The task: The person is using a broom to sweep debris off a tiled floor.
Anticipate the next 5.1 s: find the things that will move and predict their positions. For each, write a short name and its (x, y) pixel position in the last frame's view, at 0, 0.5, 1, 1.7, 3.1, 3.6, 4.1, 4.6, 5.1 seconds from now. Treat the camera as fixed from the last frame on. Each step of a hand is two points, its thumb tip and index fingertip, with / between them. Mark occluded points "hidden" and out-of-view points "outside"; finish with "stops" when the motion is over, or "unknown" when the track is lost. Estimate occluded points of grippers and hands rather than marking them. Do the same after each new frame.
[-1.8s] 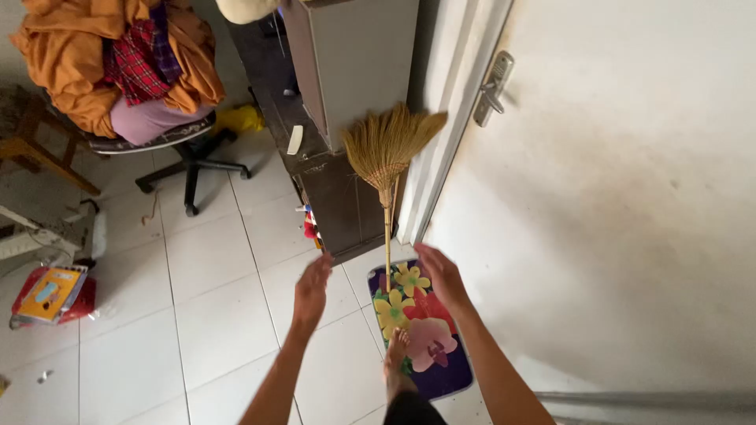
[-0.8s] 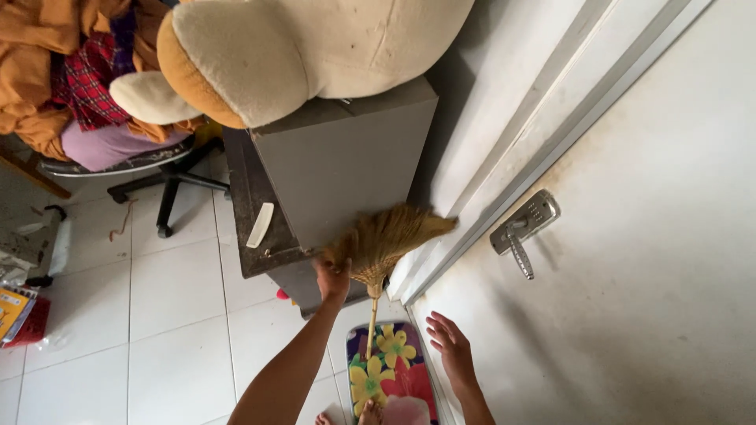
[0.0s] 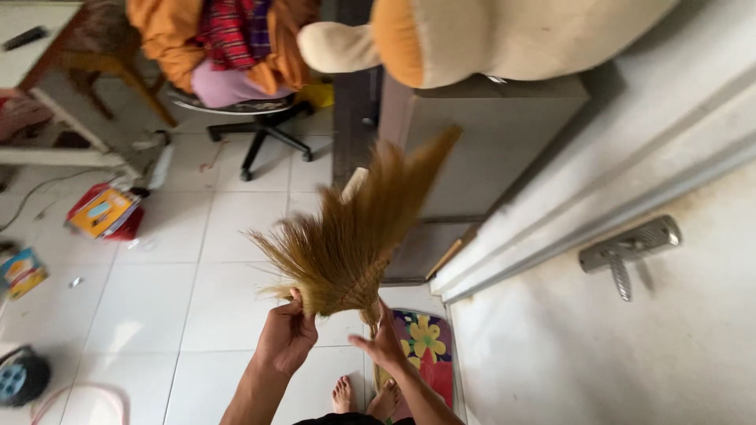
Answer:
straw broom with bamboo handle: (358, 277) (231, 309) (206, 332) (184, 421) outside outside outside hidden hidden
left hand: (298, 297)/(299, 288) (109, 340)/(106, 335) (289, 353)/(306, 361) (251, 381)/(257, 380) (313, 387)/(300, 380) outside outside outside unknown
right hand: (346, 337)/(380, 294) (363, 359)/(375, 363) (307, 394)/(315, 395) (281, 407)/(270, 407) (300, 398)/(301, 402) outside outside unknown

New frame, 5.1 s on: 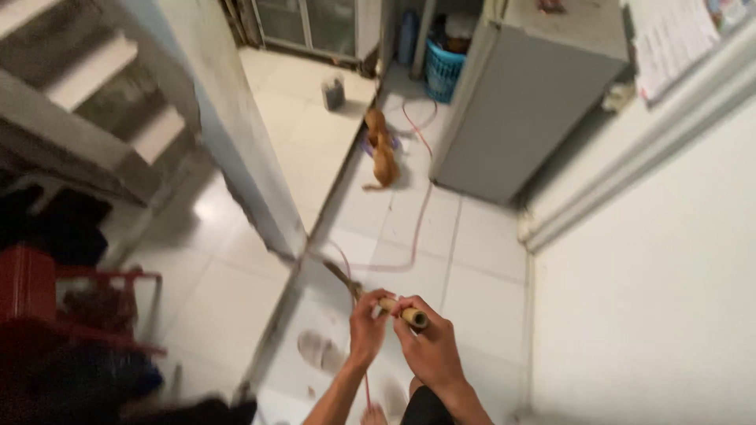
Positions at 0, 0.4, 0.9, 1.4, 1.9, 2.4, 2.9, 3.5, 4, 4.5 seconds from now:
straw broom with bamboo handle: (359, 293) (350, 137) (305, 14) outside outside outside outside outside outside outside
left hand: (387, 310)/(388, 295) (375, 159)/(372, 151) (325, 52)/(322, 41) outside outside outside outside outside outside outside
right hand: (395, 317)/(396, 313) (377, 121)/(376, 121) outside outside outside outside outside outside outside outside

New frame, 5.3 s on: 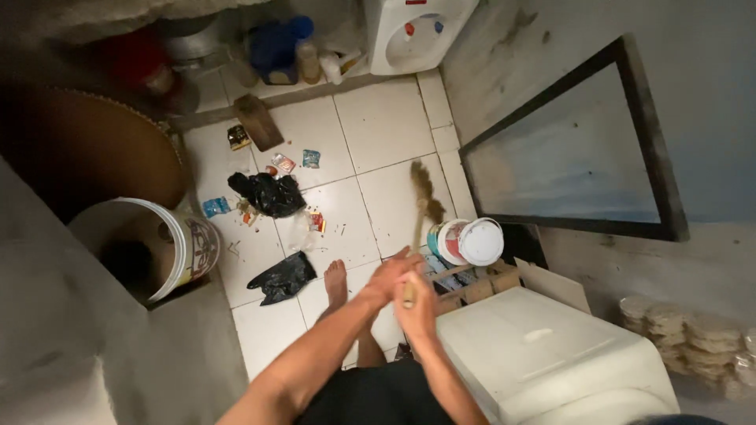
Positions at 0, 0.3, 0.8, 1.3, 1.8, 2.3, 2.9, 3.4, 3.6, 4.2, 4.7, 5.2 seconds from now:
straw broom with bamboo handle: (421, 216) (355, 243) (343, 217) (360, 125) (286, 186) (222, 129) (207, 179) (182, 129) (214, 160) (187, 130) (233, 202) (209, 145)
crumpled black plastic bag: (268, 194) (268, 194) (268, 194) (268, 194) (238, 173) (213, 173) (190, 173) (154, 139) (154, 139) (154, 139) (240, 213) (273, 267)
bright blue sachet: (215, 207) (215, 207) (215, 207) (215, 207) (215, 207) (215, 207) (183, 200) (248, 250) stops
dark brown and yellow sachet: (239, 137) (239, 137) (239, 137) (239, 137) (239, 137) (239, 137) (239, 137) (239, 137) (239, 137) (239, 137) (193, 144) (122, 144)
clear plastic wrapper: (300, 230) (300, 230) (234, 256) (258, 269) stops
left hand: (420, 277)/(421, 267) (373, 294)/(376, 284) (371, 268)/(386, 255) (362, 188)/(367, 169) (315, 236)/(317, 222) (273, 199)/(279, 183) (253, 217)/(257, 208) (236, 174)/(229, 157) (254, 178)/(251, 163) (249, 179)/(247, 165) (287, 247)/(294, 226) (267, 207)/(277, 179)
right hand: (401, 284)/(401, 284) (364, 294)/(362, 297) (375, 279)/(373, 279) (346, 186)/(347, 184) (312, 238)/(310, 240) (275, 218)/(272, 217) (244, 232)/(245, 228) (227, 180)/(224, 178) (249, 181)/(246, 183) (252, 195)/(252, 198) (290, 247)/(289, 247) (277, 206)/(275, 209)

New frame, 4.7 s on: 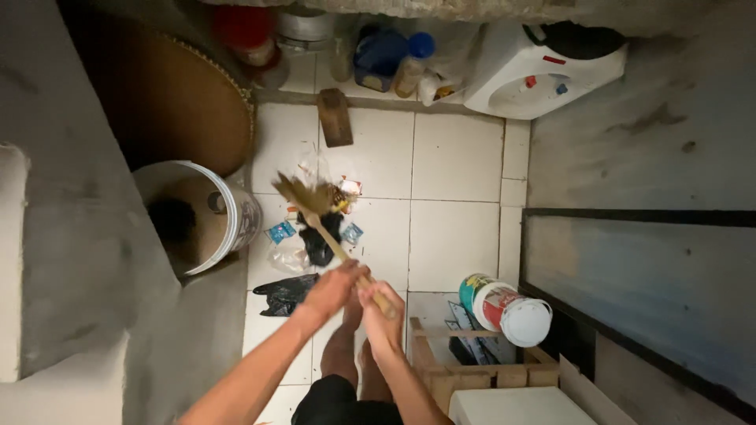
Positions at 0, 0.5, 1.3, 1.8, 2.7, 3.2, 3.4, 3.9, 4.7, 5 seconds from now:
straw broom with bamboo handle: (317, 224) (328, 175) (330, 240) (309, 220) (423, 246) (340, 297) (371, 297) (416, 317) (345, 353) (329, 281)
crumpled black plastic bag: (319, 238) (322, 288) stops
pale blue and white sachet: (352, 234) (352, 234) (352, 234) (352, 234) (352, 234) (360, 290) (315, 312) stops
dark brown and yellow sachet: (340, 201) (325, 253) stops
white and orange sachet: (350, 187) (350, 187) (356, 225) (306, 297) stops
crumpled translucent plastic: (313, 165) (313, 165) (313, 165) (313, 165) (313, 165) (306, 260) (302, 229) stops
left hand: (354, 288)/(367, 268) (361, 256)/(382, 231) (368, 310)/(374, 293) (335, 267)/(336, 244) (426, 314)/(438, 298) (368, 349)/(377, 331) (408, 362)/(421, 343) (423, 373)/(423, 368) (401, 402)/(401, 395) (365, 317)/(369, 312)
right hand: (361, 294)/(360, 295) (378, 266)/(377, 270) (376, 341)/(372, 346) (341, 280)/(337, 278) (416, 337)/(421, 325) (369, 368)/(373, 365) (419, 384)/(424, 384) (408, 383)/(415, 378) (398, 421)/(396, 420) (348, 347)/(350, 342)

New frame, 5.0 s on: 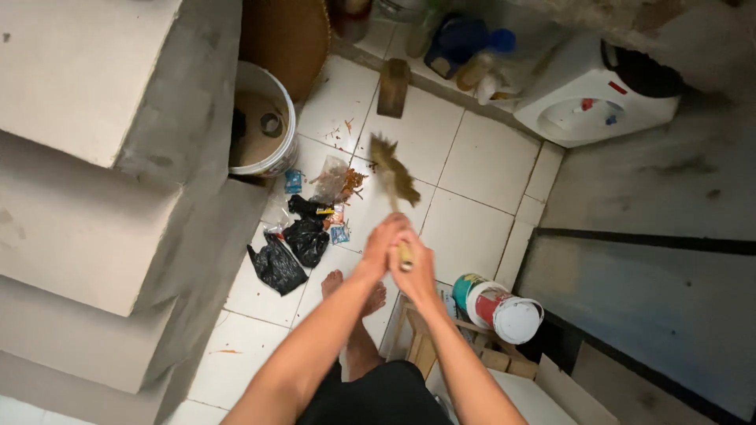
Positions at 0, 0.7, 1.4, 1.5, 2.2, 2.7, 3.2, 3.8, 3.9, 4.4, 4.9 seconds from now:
straw broom with bamboo handle: (390, 189) (344, 223) (313, 299) (299, 302) (301, 320) (265, 261) (226, 352) (276, 326) (263, 342) (255, 363) (232, 397)
crumpled black plastic bag: (307, 236) (307, 236) (307, 236) (288, 244) (222, 331) stops
dark brown and yellow sachet: (321, 210) (321, 210) (321, 210) (321, 210) (321, 210) (321, 210) (321, 210) (312, 242) (311, 248) (303, 275) hidden
white and orange sachet: (335, 217) (335, 217) (335, 217) (335, 217) (335, 217) (289, 272) (226, 346) (219, 368) stops
crumpled translucent plastic: (331, 178) (331, 178) (331, 178) (331, 178) (331, 178) (293, 214) (192, 310) (197, 314) stops
left hand: (407, 233)/(411, 232) (365, 279)/(373, 270) (339, 336)/(343, 335) (332, 345)/(334, 340) (366, 373)/(362, 360) (299, 297)/(305, 291) (294, 403)/(292, 386) (314, 372)/(319, 369) (304, 386)/(312, 385) (310, 418)/(322, 419) outside
right hand: (393, 246)/(396, 243) (354, 319)/(356, 315) (327, 357)/(330, 356) (319, 362)/(321, 361) (352, 409)/(353, 405) (299, 339)/(292, 334) outside (303, 413)/(304, 413) outside outside outside

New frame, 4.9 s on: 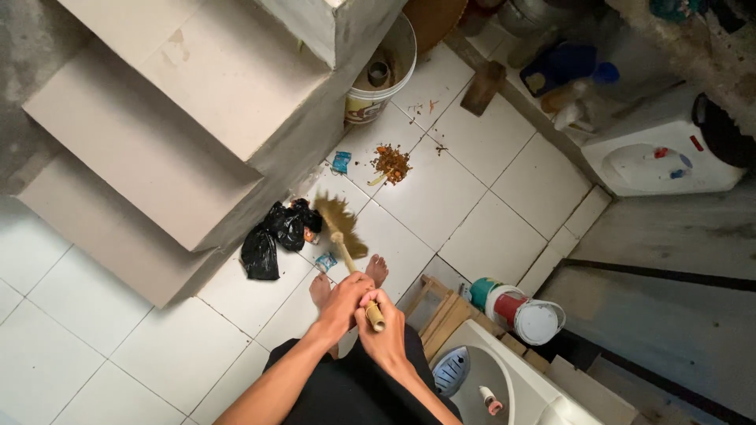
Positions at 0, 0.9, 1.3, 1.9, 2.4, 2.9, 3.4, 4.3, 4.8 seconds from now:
straw broom with bamboo handle: (340, 243) (329, 182) (330, 215) (320, 215) (336, 229) (295, 255) (247, 281) (247, 310) (237, 324)
bright blue sachet: (341, 162) (322, 188) (312, 203) (301, 217) (293, 229) stops
left hand: (369, 292)/(372, 296) (359, 219)/(362, 224) (375, 263)/(380, 261) (356, 248)/(358, 254) (391, 285)/(393, 278) (329, 282)/(329, 291) (323, 305)/(324, 309) (302, 317)/(300, 316) (314, 341)/(315, 334)
right hand: (359, 308)/(364, 304) (350, 230)/(353, 227) (370, 272)/(371, 271) (352, 266)/(355, 261) (389, 292)/(394, 290) (319, 304)/(324, 302) (317, 319)/(318, 318) (291, 329)/(294, 325) (296, 358)/(302, 355)

